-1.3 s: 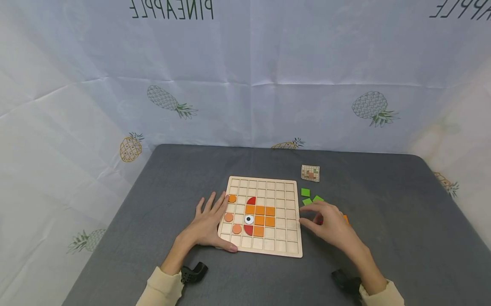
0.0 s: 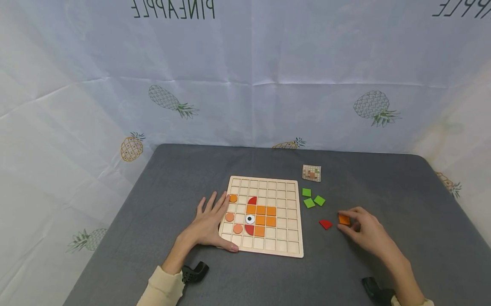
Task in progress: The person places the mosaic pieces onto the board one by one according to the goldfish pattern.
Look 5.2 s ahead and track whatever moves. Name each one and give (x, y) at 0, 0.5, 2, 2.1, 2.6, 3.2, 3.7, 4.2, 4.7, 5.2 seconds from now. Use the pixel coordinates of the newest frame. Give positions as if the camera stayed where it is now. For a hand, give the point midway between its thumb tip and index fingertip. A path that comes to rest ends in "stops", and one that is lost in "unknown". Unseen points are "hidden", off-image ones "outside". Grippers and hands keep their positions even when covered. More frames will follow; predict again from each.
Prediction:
orange square tile: (344, 219) (344, 219) (313, 218) (310, 218) (296, 218) (277, 222) (271, 229) stops
right hand: (340, 223) (343, 222) (310, 223) (307, 223) (292, 223) (273, 229) (267, 235) stops

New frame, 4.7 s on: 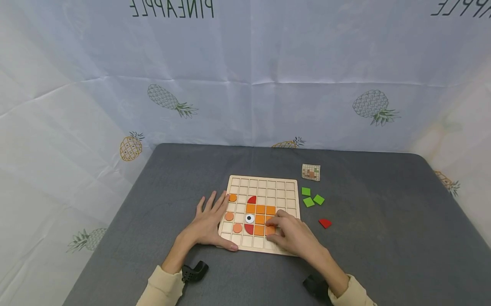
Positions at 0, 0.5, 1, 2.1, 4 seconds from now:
red quarter-circle tile: (325, 224) (325, 224) (325, 224) (325, 224) (312, 231)
right hand: (267, 236) (268, 235) (281, 229) (315, 225) (311, 235)

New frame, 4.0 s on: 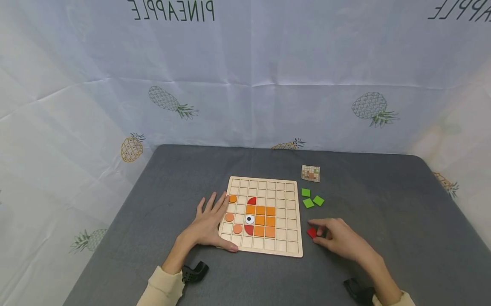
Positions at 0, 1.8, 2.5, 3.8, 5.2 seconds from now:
red quarter-circle tile: (312, 232) (304, 230) (282, 233) stops
right hand: (311, 235) (300, 235) (279, 240) (278, 237) (305, 210)

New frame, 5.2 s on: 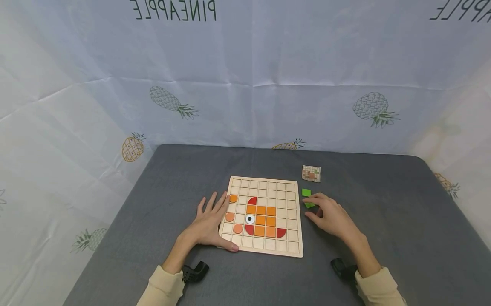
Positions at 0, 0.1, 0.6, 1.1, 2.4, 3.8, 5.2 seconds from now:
green square tile: (309, 205) (309, 205) (310, 204) (305, 205) (286, 202) (282, 203) (281, 203)
right hand: (305, 210) (306, 210) (306, 209) (304, 209) (284, 205) (280, 205) (311, 202)

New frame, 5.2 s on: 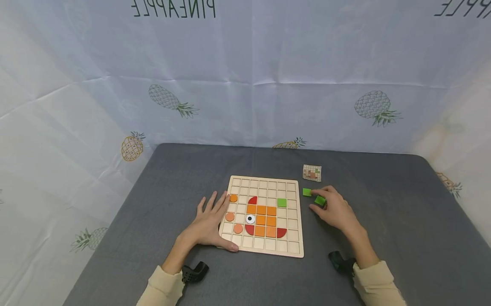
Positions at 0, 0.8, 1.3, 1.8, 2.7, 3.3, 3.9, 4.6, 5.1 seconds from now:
green square tile: (320, 201) (320, 201) (318, 200) (305, 199) (291, 201) stops
right hand: (312, 201) (318, 203) (316, 202) (303, 201) (288, 204) (288, 205) (291, 204) (305, 195) (305, 196)

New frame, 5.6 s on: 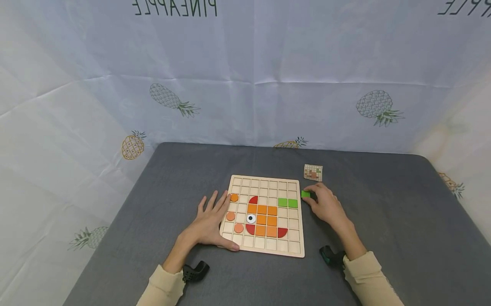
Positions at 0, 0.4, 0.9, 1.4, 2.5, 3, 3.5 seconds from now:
green square tile: (305, 195) (300, 193) (288, 192) (285, 192) stops
right hand: (305, 197) (299, 195) (285, 195) stops

